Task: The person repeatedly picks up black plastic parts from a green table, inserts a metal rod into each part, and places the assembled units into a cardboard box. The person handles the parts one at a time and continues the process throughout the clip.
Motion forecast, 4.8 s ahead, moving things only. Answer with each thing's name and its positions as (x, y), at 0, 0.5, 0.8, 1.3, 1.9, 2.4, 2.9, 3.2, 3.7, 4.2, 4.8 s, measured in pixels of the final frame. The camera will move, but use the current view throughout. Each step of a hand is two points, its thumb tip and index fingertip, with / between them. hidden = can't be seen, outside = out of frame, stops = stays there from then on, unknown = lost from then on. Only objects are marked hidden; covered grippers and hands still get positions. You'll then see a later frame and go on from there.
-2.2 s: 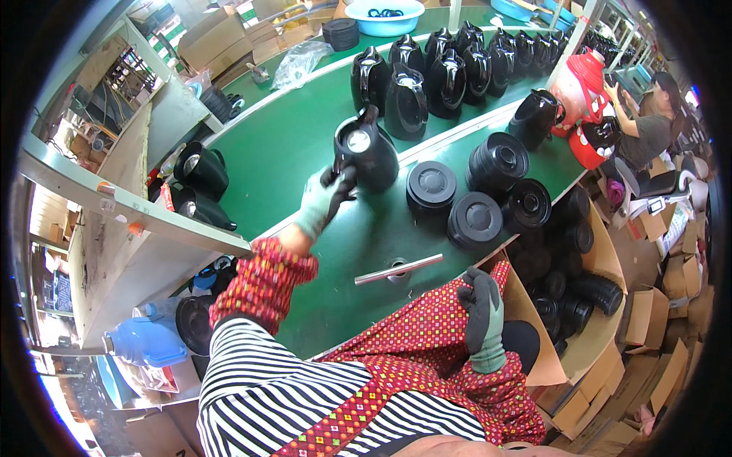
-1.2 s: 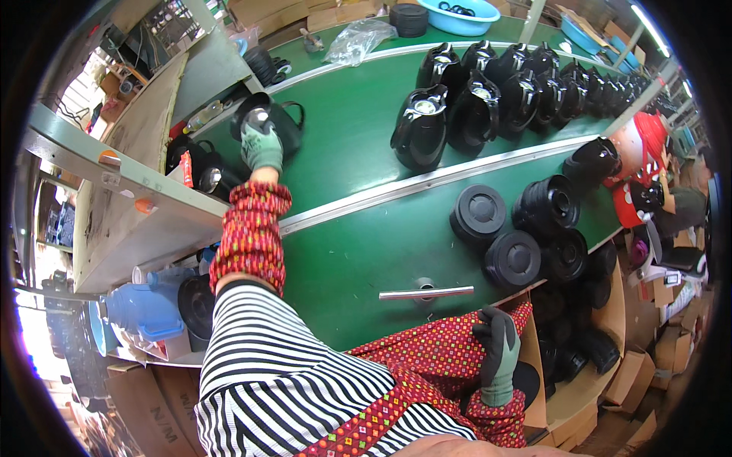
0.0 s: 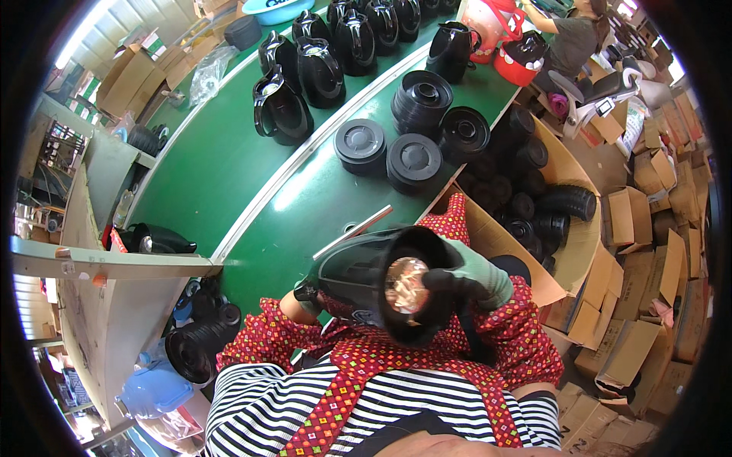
glossy black thermos jug: (383, 280) (334, 243) (364, 241) (428, 275) (501, 296) (553, 372) (559, 344) (502, 324) (496, 278) (454, 279) (462, 269)
round black plastic base cap: (414, 157) (415, 155) (440, 211) (501, 284) (504, 301) (519, 306) (533, 327) (544, 345) (516, 292) hidden hidden
left hand: (368, 265)/(387, 236) (324, 253)/(338, 225) (359, 256)/(374, 231) (404, 266)/(418, 239) (412, 257)/(412, 200) (505, 248)/(516, 191) (489, 245)/(495, 177) (443, 296)/(460, 269) (427, 207)/(439, 201) (430, 247)/(454, 199) (414, 290)/(453, 260)
right hand: (428, 272)/(400, 240) (397, 177)/(406, 135) (435, 234)/(450, 171) (478, 325)/(494, 242) (497, 282)/(479, 245) (528, 283)/(524, 228) (510, 263)/(489, 251) (484, 379)/(544, 318) (526, 271)/(519, 243) (447, 296)/(469, 247) (445, 312)/(459, 268)

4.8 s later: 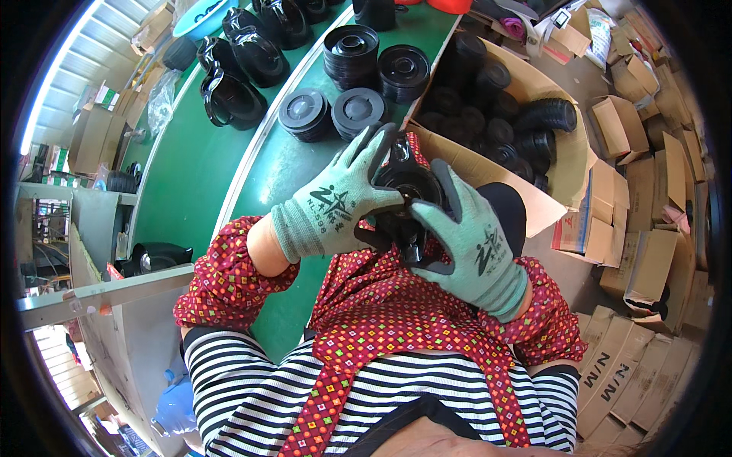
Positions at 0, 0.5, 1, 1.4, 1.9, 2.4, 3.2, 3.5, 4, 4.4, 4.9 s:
glossy black thermos jug: (405, 201) (413, 200) (407, 193) (472, 214) (447, 247) (462, 206) (494, 262) (446, 235) (438, 229) (438, 229) (451, 240)
round black plastic base cap: hidden hidden hidden (514, 172) (454, 203) (470, 175) (457, 204) (453, 212) (446, 206) (446, 206) (455, 201)
metal T-handle wrench: (316, 198) (316, 198) (316, 198) (316, 198) (322, 188) (456, 149) (476, 151) (484, 153) (433, 184) (441, 191) (404, 149)
left hand: (376, 240)/(406, 197) (386, 238)/(415, 185) (384, 234)/(411, 191) (396, 287)/(400, 238) (309, 218)/(305, 185) (427, 183)/(442, 132) (495, 232)/(508, 216) (475, 154)/(485, 156) (434, 179)/(422, 164) (423, 180)/(433, 176) (384, 160)/(377, 158)
right hand: (414, 255)/(410, 203) (422, 236)/(420, 189) (451, 218)/(440, 201) (515, 177)/(505, 173) (460, 215)/(455, 200) (457, 160)/(447, 123) (447, 186)/(435, 170) (455, 191)/(451, 178) (439, 187)/(444, 168) (448, 191)/(463, 174) (450, 211)/(460, 163)

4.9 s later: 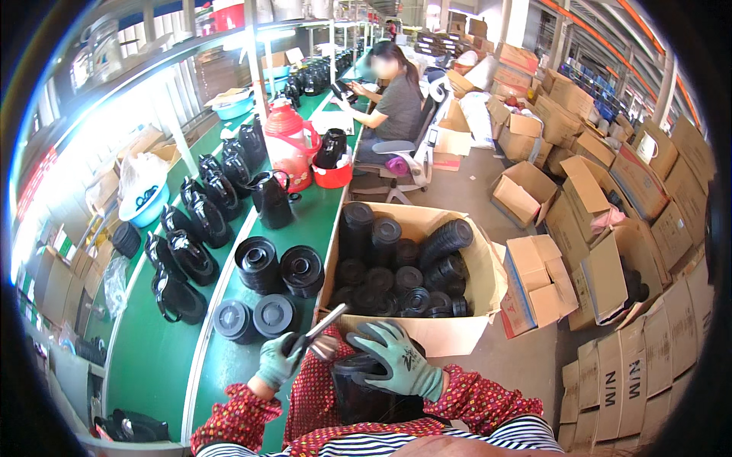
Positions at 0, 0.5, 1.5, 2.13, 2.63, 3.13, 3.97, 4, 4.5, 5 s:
glossy black thermos jug: (372, 394) (359, 378) (150, 294) stops
glossy black thermos jug: (137, 427) (137, 427) (137, 427) (131, 426) (146, 378) (298, 371) (237, 400) (236, 400) (274, 385) (323, 392)
round black plastic base cap: (364, 366) (372, 336) hidden hidden hidden hidden hidden hidden hidden hidden
round black plastic base cap: (273, 314) (273, 314) (273, 314) (273, 314) (273, 314) (273, 314) (274, 312) (275, 311) (302, 352) (372, 379)
metal T-handle wrench: (319, 332) (266, 380) (260, 386) stops
left hand: (305, 346)/(300, 345) (269, 396)/(248, 380) (145, 300)/(149, 304) (140, 404)/(127, 421) (172, 388)/(162, 383) (264, 413)/(240, 389) (229, 402)/(237, 383) (226, 402)/(236, 383) (271, 392)/(276, 369) (314, 391)/(327, 371)
right hand: (360, 375)/(354, 338) (374, 335)/(377, 327) (302, 380)/(291, 361) (301, 376)/(291, 364) (264, 368)/(252, 340) (332, 358)/(315, 352) (270, 335)/(264, 300) (270, 335)/(264, 300) (308, 377)/(299, 322) (367, 413)/(354, 350)

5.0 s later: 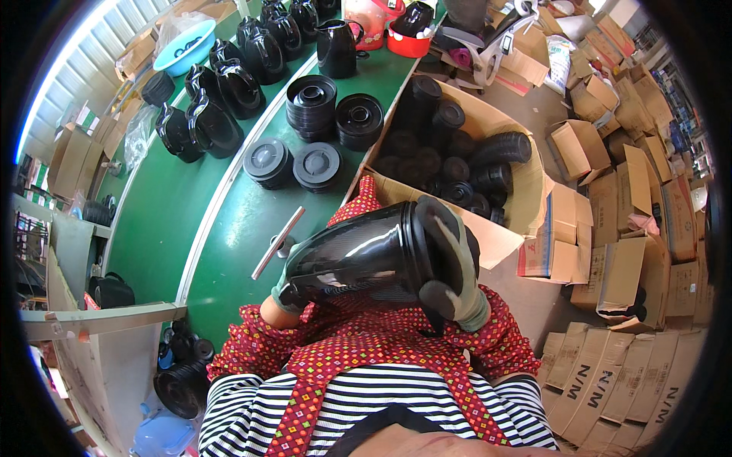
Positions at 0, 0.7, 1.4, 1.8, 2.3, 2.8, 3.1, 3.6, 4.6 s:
glossy black thermos jug: (360, 258) (367, 249) (351, 264) (368, 261) (366, 255) (367, 256) (352, 250) (361, 220) (365, 239)
round black plastic base cap: (438, 251) (458, 261) (413, 280) (439, 267) (440, 252) (441, 255) (430, 255) (434, 231) hidden
left hand: (341, 257)/(359, 238) (332, 265)/(325, 214) (348, 258)/(359, 223) (323, 248)/(321, 209) (321, 253)/(316, 214) (324, 247)/(311, 209) (330, 262)/(325, 221) (317, 214)/(316, 178) (335, 271)/(362, 235)
right hand: (416, 294)/(422, 211) (445, 271)/(434, 187) (393, 325)/(395, 251) (437, 213)/(395, 212) (437, 218)/(397, 203) (442, 222)/(410, 195) (416, 307)/(418, 211) (432, 208)/(411, 182) (381, 283)/(370, 241)

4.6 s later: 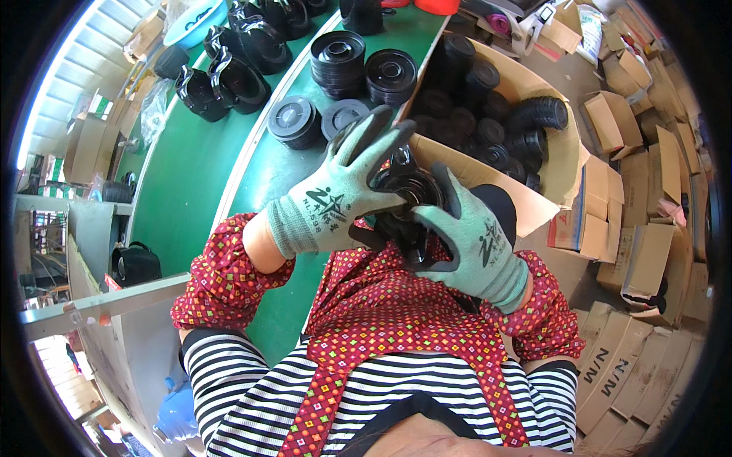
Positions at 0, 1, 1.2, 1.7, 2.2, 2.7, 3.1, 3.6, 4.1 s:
glossy black thermos jug: (405, 206) (460, 225) (436, 249) (451, 203) (471, 219) (485, 220) (495, 237) (470, 198) (470, 198)
round black plastic base cap: hidden (496, 177) (440, 211) (445, 197) (473, 230) (457, 217) (444, 207) (427, 194) (427, 194)
metal T-handle wrench: (307, 209) (307, 209) (309, 202) (383, 154) (498, 132) (477, 154) (465, 167) (452, 180) (474, 175)
left hand: (370, 240)/(401, 200) (372, 267)/(355, 206) (307, 235)/(284, 185) (352, 197)/(354, 156) (481, 172)/(500, 150) (492, 221)/(505, 201) (479, 203)/(479, 146) (412, 193)/(445, 159) (441, 199)/(461, 168)
right hand: (420, 253)/(410, 207) (487, 191)/(490, 179) (440, 214)/(447, 192) (462, 210)/(454, 174) (451, 173)/(443, 159) (451, 191)/(447, 167) (432, 194)/(425, 173) (459, 203)/(455, 161) (474, 189)/(462, 163)

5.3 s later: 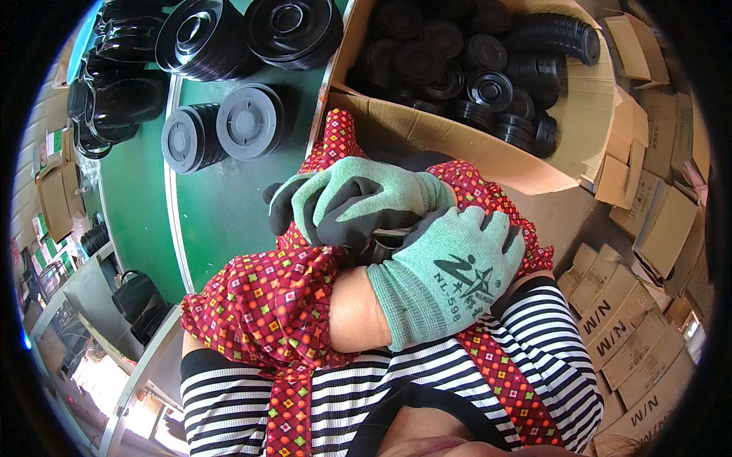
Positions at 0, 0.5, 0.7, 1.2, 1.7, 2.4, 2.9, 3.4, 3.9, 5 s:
glossy black thermos jug: (368, 251) (368, 251) (368, 251) (424, 270) (395, 271) (393, 241) (123, 203) (126, 159) (95, 165) hidden
round black plastic base cap: (350, 256) (350, 256) (350, 256) (399, 247) (399, 236) (466, 148) hidden hidden hidden hidden
metal T-handle wrench: (387, 238) (373, 243) (383, 243) (387, 232) (231, 234) (235, 250) (235, 250) (235, 250) hidden hidden
left hand: (488, 279)/(506, 241) (463, 340)/(502, 302) (434, 374)/(481, 341) (379, 369)/(412, 334) (236, 214)/(219, 161) (315, 292)/(281, 241) (142, 224)/(147, 211) (133, 181)/(131, 182) (392, 83)/(405, 48) outside/(543, 16)
right hand: (339, 244)/(338, 237) (336, 241)/(319, 221) (370, 242)/(350, 216) (382, 206)/(370, 173) (428, 174)/(410, 143) (493, 172)/(432, 140) (312, 168)/(297, 162) (342, 157)/(322, 152) (576, 91)/(559, 88) (592, 39)/(570, 18)

